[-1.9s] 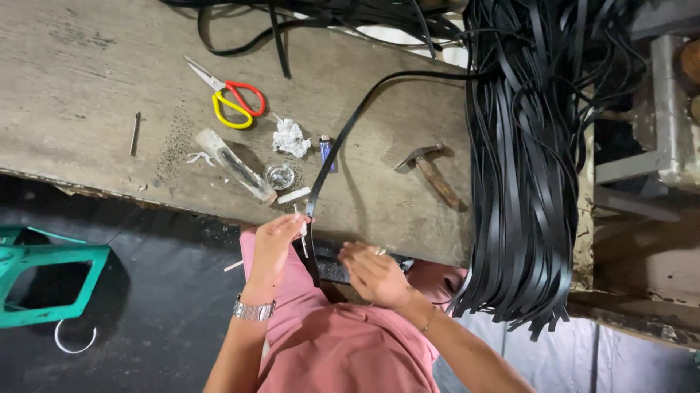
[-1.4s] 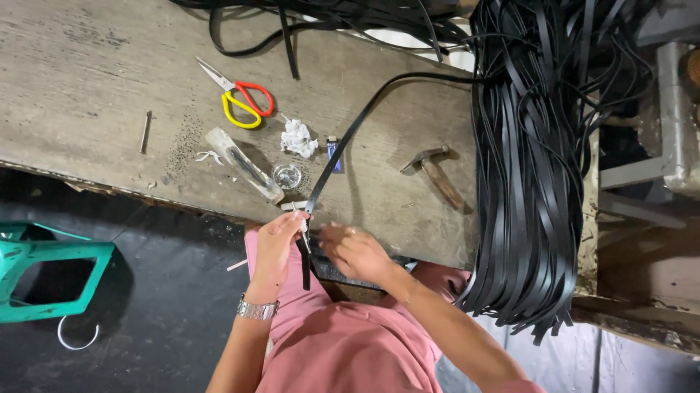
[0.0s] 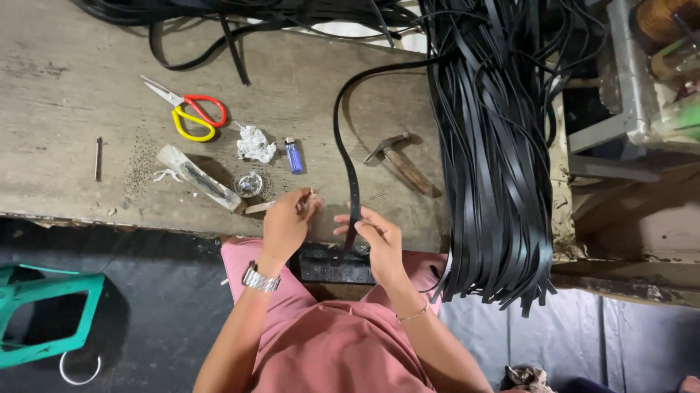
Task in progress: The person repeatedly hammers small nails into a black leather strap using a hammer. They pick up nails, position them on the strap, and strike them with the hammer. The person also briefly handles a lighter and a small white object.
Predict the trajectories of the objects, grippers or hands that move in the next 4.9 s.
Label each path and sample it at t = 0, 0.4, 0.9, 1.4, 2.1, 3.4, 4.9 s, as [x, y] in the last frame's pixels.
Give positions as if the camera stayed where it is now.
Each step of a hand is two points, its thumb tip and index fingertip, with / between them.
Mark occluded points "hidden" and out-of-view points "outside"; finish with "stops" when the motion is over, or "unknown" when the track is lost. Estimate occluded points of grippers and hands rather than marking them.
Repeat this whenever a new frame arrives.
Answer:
black leather strap: [336, 120] [346, 113] [359, 121] [341, 102] [291, 42] [248, 13] hidden
left hand: [316, 201]/[311, 195] [321, 193]/[326, 181] [336, 181]/[357, 162] [324, 105]/[331, 86] [245, 7]/outside outside [452, 252]/[463, 249]
right hand: [358, 225]/[347, 205] [362, 232]/[357, 204] [376, 244]/[366, 231] [437, 209]/[430, 207] [388, 87]/[384, 87] [390, 24]/[393, 28] [495, 253]/[502, 248]

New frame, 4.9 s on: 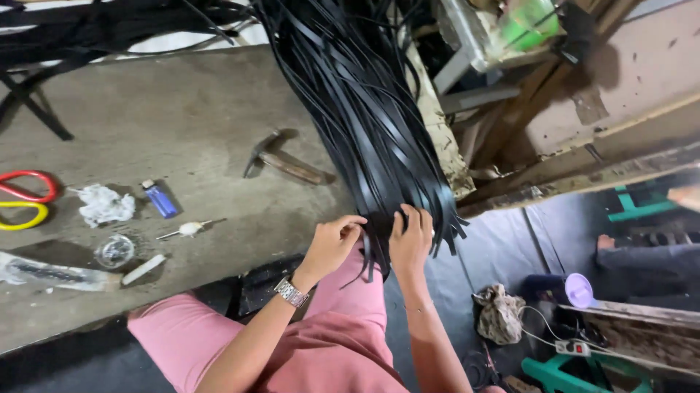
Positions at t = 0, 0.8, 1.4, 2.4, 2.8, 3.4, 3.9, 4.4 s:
black leather strap: hidden [287, 145] [192, 139] [195, 144] [185, 147] [177, 156] stops
metal punch wrapped in white cloth: [190, 228] [190, 228] [190, 228] [168, 230] [92, 282] [145, 311] [156, 292] [132, 278]
small pale sharpening stick: [143, 270] [143, 270] [143, 270] [143, 270] [143, 270] [143, 270] [143, 270] [133, 280]
left hand: [358, 230]/[368, 223] [280, 258]/[284, 266] [246, 273]/[239, 266] [159, 229]/[157, 217] [84, 285]/[76, 277] [147, 307]/[138, 308] [121, 318]/[118, 313] [126, 294]/[113, 298]
right hand: [400, 213]/[403, 206] [279, 138]/[278, 130] [216, 209]/[210, 201] [232, 255]/[225, 228] [219, 251]/[215, 230] [164, 310]/[143, 298] [159, 299]/[146, 284] [132, 275]/[131, 265]

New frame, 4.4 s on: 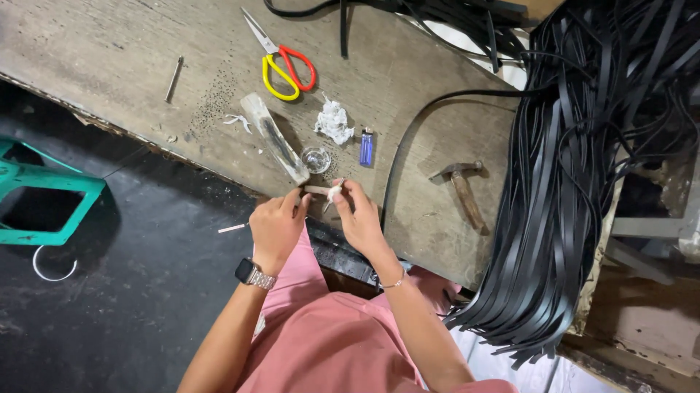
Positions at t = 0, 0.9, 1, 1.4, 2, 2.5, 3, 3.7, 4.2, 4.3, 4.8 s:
metal punch wrapped in white cloth: [334, 194] [355, 186] [354, 186] [344, 189] [331, 189] [329, 189] [331, 190] [327, 194] [332, 192] [335, 188] [357, 184]
small pale sharpening stick: [316, 190] [331, 190] [333, 191] [331, 192] [324, 193] [324, 194] [325, 195] [323, 197] [324, 195] [325, 193] [335, 191]
left hand: [309, 196]/[299, 192] [319, 197]/[316, 191] stops
right hand: [338, 193]/[337, 183] [355, 188]/[360, 179] [355, 189]/[360, 179] [344, 192]/[346, 181] [328, 192]/[333, 185] [323, 193]/[332, 191] [325, 194]/[338, 193] [325, 198]/[329, 193] [328, 196]/[332, 191] [328, 190]/[340, 193] [350, 185]/[359, 187]

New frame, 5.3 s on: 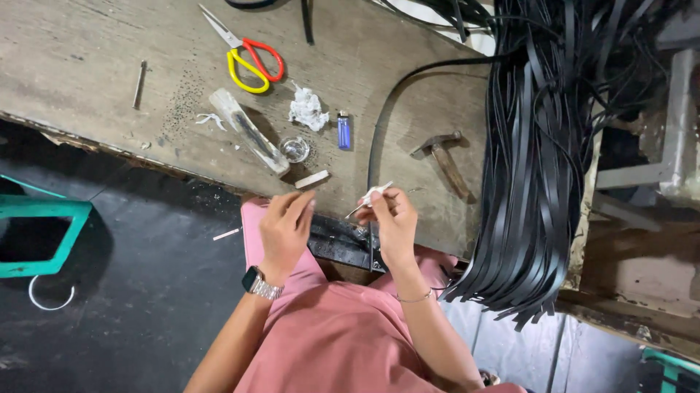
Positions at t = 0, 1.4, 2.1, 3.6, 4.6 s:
black leather strap: [384, 107] [394, 109] stops
metal punch wrapped in white cloth: [372, 198] [342, 182] [371, 178] [380, 198] [382, 201]
wooden-handled hammer: [446, 165] [446, 165] [446, 165] [448, 170] [449, 184]
left hand: [311, 202]/[313, 194] [354, 193]/[341, 172] [376, 179]/[373, 170] [381, 202]/[388, 188] [381, 204]/[389, 193]
right hand: [375, 192]/[376, 196] [371, 224]/[380, 190] [367, 222]/[382, 180] [442, 183]/[453, 183] [442, 194]/[457, 188]

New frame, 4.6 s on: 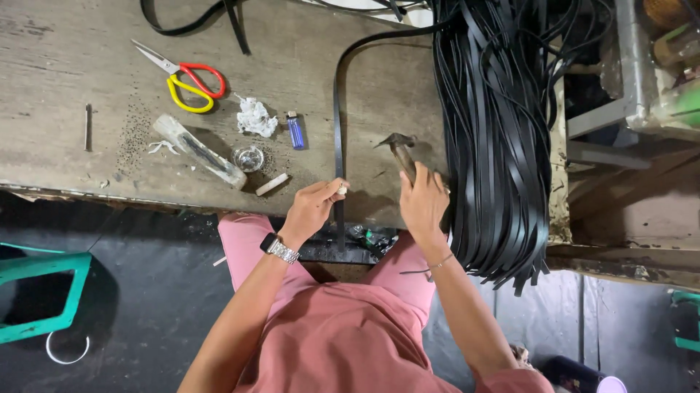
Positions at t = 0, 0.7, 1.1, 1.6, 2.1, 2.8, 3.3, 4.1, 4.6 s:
metal punch wrapped in white cloth: [342, 190] [329, 170] [332, 169] [335, 170] [343, 178] [344, 181] [344, 181] [317, 158] [332, 170]
wooden-handled hammer: [406, 160] [407, 161] [407, 161] [407, 161] [407, 161] [375, 181] [388, 170] [424, 156] [424, 156]
left hand: [343, 193]/[347, 181] [324, 175]/[323, 159] [333, 173]/[332, 158] [335, 175]/[337, 157] [334, 183]/[343, 168] [335, 187]/[345, 172] [336, 185]/[345, 174] [315, 158]/[321, 152] [334, 175]/[336, 160]
right hand: [402, 173]/[416, 163] [337, 206]/[344, 177] [336, 206]/[344, 176] [336, 207]/[344, 178] [351, 198]/[356, 177] [376, 199]/[385, 197] [393, 188]/[399, 198] [337, 197]/[340, 169] [337, 208]/[342, 179]

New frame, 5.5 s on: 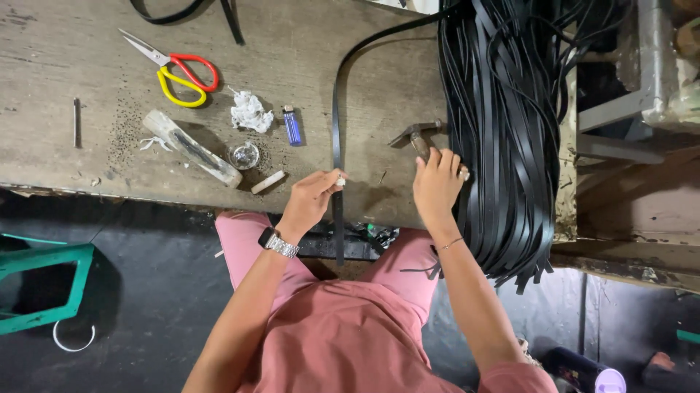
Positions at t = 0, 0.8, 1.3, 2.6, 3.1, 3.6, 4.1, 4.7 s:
metal punch wrapped in white cloth: [340, 181] [341, 184] [341, 182] [332, 171] [341, 180] [341, 180] [341, 180] [330, 169]
wooden-handled hammer: [423, 151] [370, 187] [415, 152] [419, 156] [419, 155] [382, 177] [408, 159] [418, 162]
left hand: [339, 185]/[344, 171] [335, 186]/[345, 172] [341, 186]/[345, 172] [332, 177]/[335, 163] [340, 185]/[344, 169] [337, 186]/[341, 171] [334, 186]/[342, 169] [332, 172]/[334, 160]
right hand: [417, 160]/[432, 150] [364, 203]/[380, 190] [408, 171]/[404, 148] [334, 207]/[341, 175] [416, 167]/[433, 160] [380, 191]/[390, 193] [404, 175]/[417, 167] [338, 195]/[342, 172]

